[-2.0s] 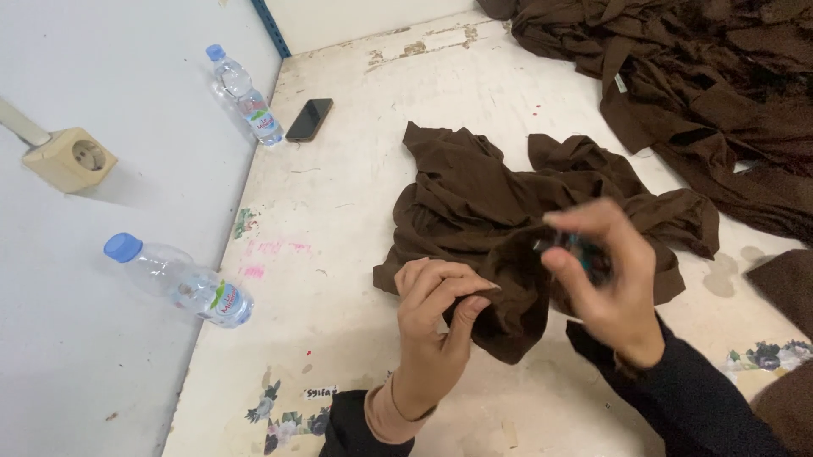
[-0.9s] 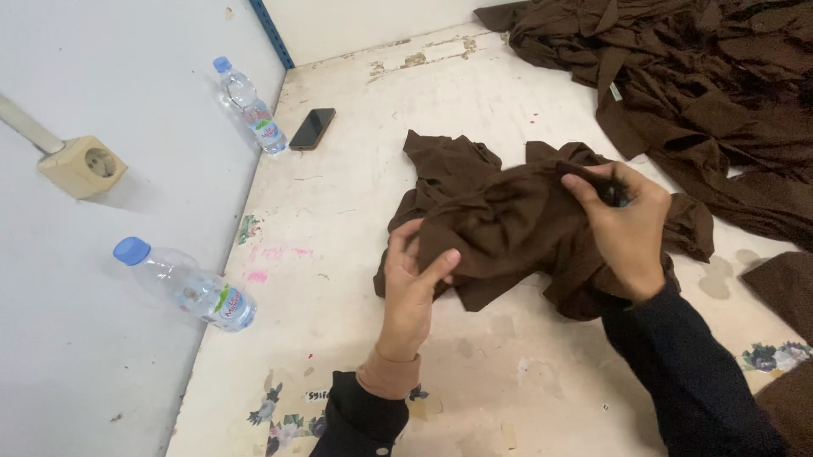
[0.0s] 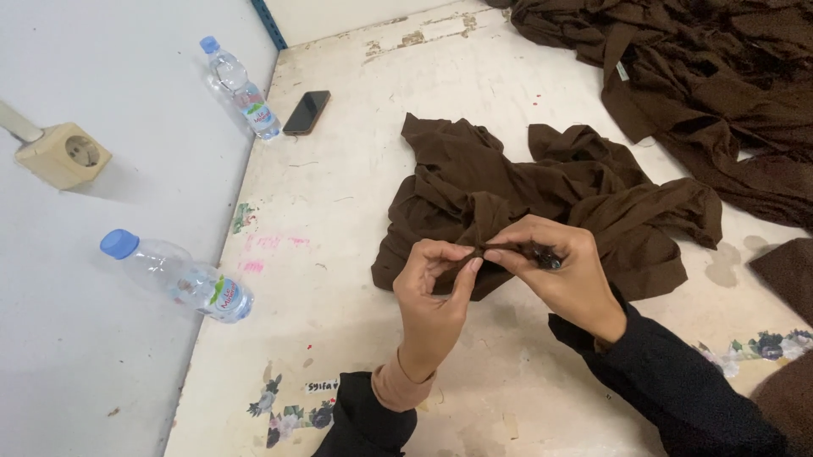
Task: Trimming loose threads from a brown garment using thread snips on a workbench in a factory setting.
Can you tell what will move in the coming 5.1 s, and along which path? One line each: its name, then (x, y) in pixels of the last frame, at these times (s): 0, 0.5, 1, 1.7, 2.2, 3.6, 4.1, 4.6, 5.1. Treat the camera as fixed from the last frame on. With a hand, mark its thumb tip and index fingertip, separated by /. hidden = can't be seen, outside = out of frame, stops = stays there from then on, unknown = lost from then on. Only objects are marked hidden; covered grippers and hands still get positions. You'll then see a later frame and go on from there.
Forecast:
brown shirt: (527, 203) (521, 203) (530, 207) (529, 212) (530, 215) (504, 216) (507, 214) (496, 220) (474, 213)
black and teal thread snips: (540, 256) (535, 274) (545, 276) (547, 325) (622, 307) (584, 227) (578, 225) (765, 179) (566, 280)
left hand: (476, 256)/(460, 258) (493, 274)/(498, 236) (494, 283)/(478, 283) (498, 291)/(497, 294) (480, 305)/(475, 316) (373, 238)/(349, 231) (424, 253)/(409, 243) (332, 239)/(335, 249) (424, 273)/(403, 246)
right hand: (489, 249)/(483, 245) (489, 282)/(480, 276) (497, 275)/(484, 277) (514, 286)/(514, 270) (562, 288)/(550, 277) (541, 222)/(534, 207) (570, 230)/(566, 214) (732, 162)/(742, 158) (561, 279)/(554, 247)

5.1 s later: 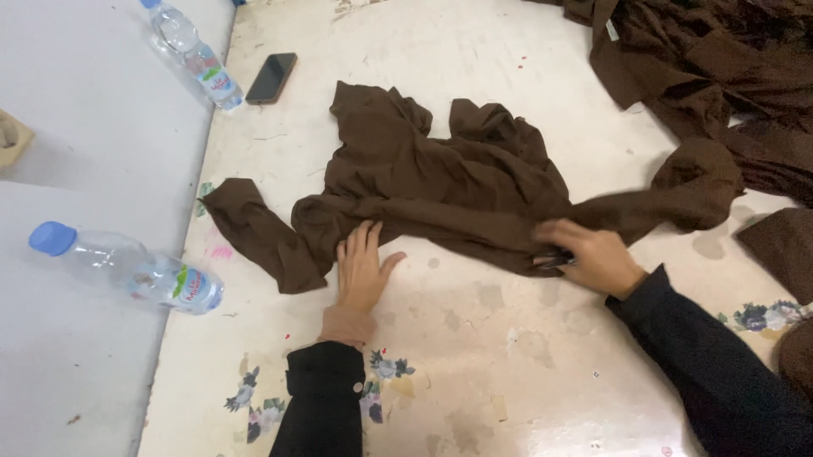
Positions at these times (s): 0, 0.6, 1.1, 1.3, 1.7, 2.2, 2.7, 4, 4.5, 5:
brown shirt: (457, 190) (474, 201) (477, 232) (492, 228) (491, 216) (477, 289) (425, 97) (460, 202) (458, 205) (455, 209)
black and teal thread snips: (554, 259) (782, 156) (595, 241) (529, 319) (513, 299) (708, 256) (769, 225) (575, 336) (595, 303) (573, 356)
left hand: (406, 255)/(382, 227) (335, 232)/(348, 223) (378, 238)/(361, 231) (437, 293)/(397, 257) (404, 300)/(394, 264) (353, 309)/(360, 257) (339, 212)/(283, 189) (509, 331)/(509, 303) (507, 321)/(524, 329) (425, 252)/(437, 244)
right hand: (549, 258)/(541, 224) (734, 130)/(740, 146) (553, 240)/(545, 225) (496, 332)/(488, 294) (528, 314)/(514, 283) (664, 268)/(654, 255) (719, 196)/(707, 175) (548, 317)/(546, 319) (581, 338)/(582, 286) (592, 350)/(540, 335)

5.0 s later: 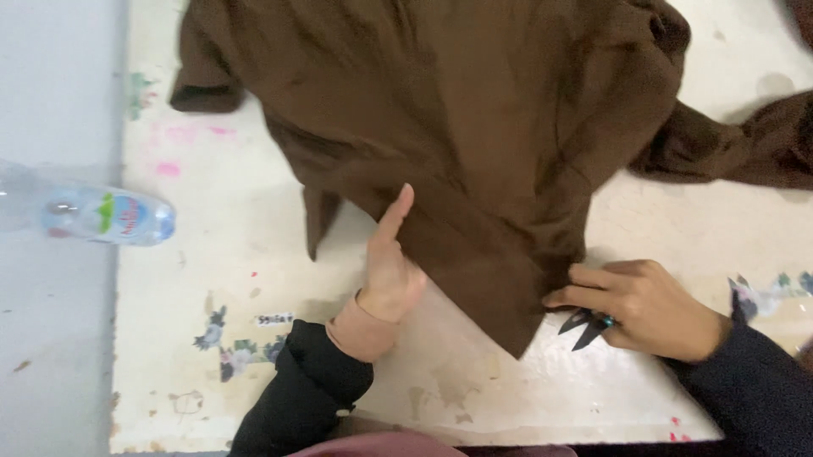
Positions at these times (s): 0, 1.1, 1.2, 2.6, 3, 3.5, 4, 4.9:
brown shirt: (457, 127) (481, 176) (467, 179) (473, 202) (470, 199) (464, 210) (442, 185) (441, 192)
black and teal thread snips: (588, 325) (585, 249) (607, 240) (675, 279) (608, 278) (577, 275) (699, 143) (679, 202)
left hand: (410, 193)/(429, 177) (417, 297)/(393, 259) (370, 266)/(349, 234) (438, 315)/(425, 254) (410, 300)/(393, 330) (415, 324)/(422, 278) (79, 234)/(145, 226) (475, 359)/(435, 352)
right hand: (612, 317)/(551, 298) (518, 250)/(515, 249) (547, 238)/(537, 232) (567, 254)/(551, 285) (508, 282)/(526, 201) (484, 294)/(508, 280) (613, 180)/(604, 172) (590, 234)/(568, 236)

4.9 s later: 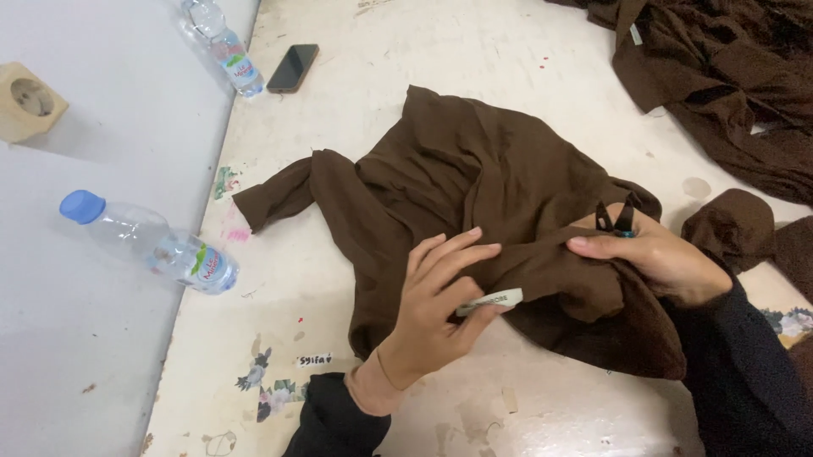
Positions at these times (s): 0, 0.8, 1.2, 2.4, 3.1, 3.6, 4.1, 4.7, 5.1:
brown shirt: (476, 216) (496, 218) (508, 207) (487, 200) (473, 288) (484, 266) (515, 333) (504, 324) (527, 336)
black and teal thread snips: (615, 223) (687, 179) outside (710, 69) (669, 183) (653, 227) (710, 251) (566, 234) (554, 243)
left hand: (505, 302)/(477, 308) (422, 251)/(401, 271) (472, 309)/(421, 308) (390, 106)/(334, 184) (148, 365)/(111, 301) (418, 305)/(384, 251) (470, 438)/(477, 389) (405, 273)/(386, 265) (503, 264)/(495, 246)
right hand: (568, 246)/(555, 253) (632, 197)/(644, 223) (766, 119)/(770, 111) (707, 31)/(677, 12) unknown

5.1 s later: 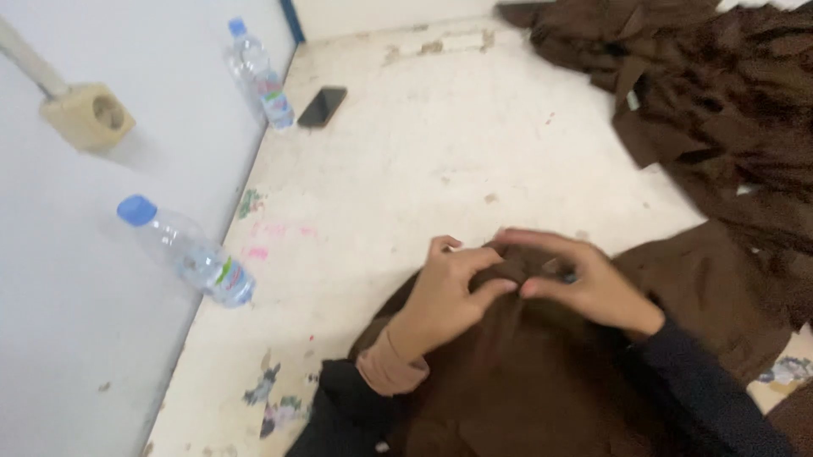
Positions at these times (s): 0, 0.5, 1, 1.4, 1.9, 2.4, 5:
brown shirt: (533, 355) (531, 325) (522, 326) (499, 325) (545, 326) (549, 323) hidden
black and teal thread snips: (561, 270) (681, 213) (640, 223) (675, 248) (655, 254) (730, 210) hidden
left hand: (514, 288)/(507, 271) (471, 271)/(438, 267) (414, 248)/(426, 280) (305, 203)/(293, 206) (435, 226)/(450, 217) (410, 280)/(415, 258) (394, 359)/(396, 327)
right hand: (508, 294)/(495, 239) (630, 214)/(632, 221) (598, 234)/(600, 243) (625, 276)/(625, 277) (595, 277)/(590, 267) (684, 202)/(676, 206) unknown

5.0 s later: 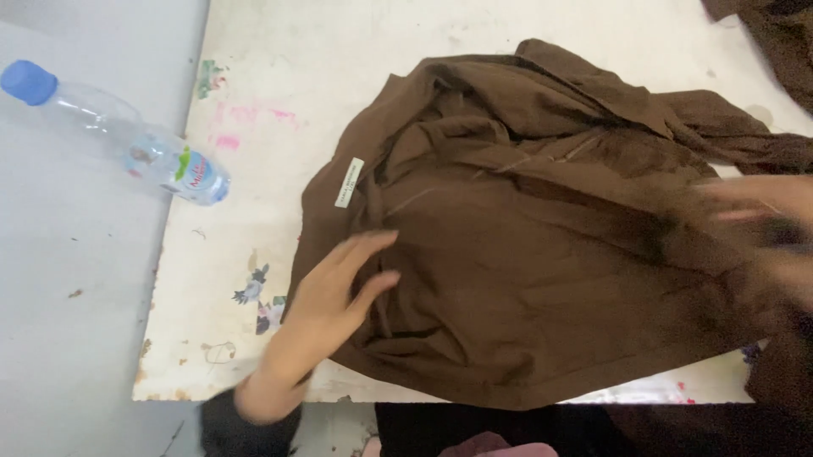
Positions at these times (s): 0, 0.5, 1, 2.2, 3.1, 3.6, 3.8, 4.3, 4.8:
brown shirt: hidden (484, 221) (482, 219) (466, 231) (451, 233) (459, 228) (470, 234) (480, 238) (523, 231)
black and teal thread snips: hidden (496, 225) (566, 212) (570, 310) (488, 297) (512, 176) (426, 256) (571, 186) (615, 201)
left hand: (392, 274)/(392, 237) (376, 205)/(344, 198) (234, 184)/(277, 181) (446, 328)/(456, 333) (430, 363)/(436, 358) (433, 351)/(414, 363) (445, 357)/(424, 356) (442, 397)/(445, 393) (484, 319)/(478, 292)

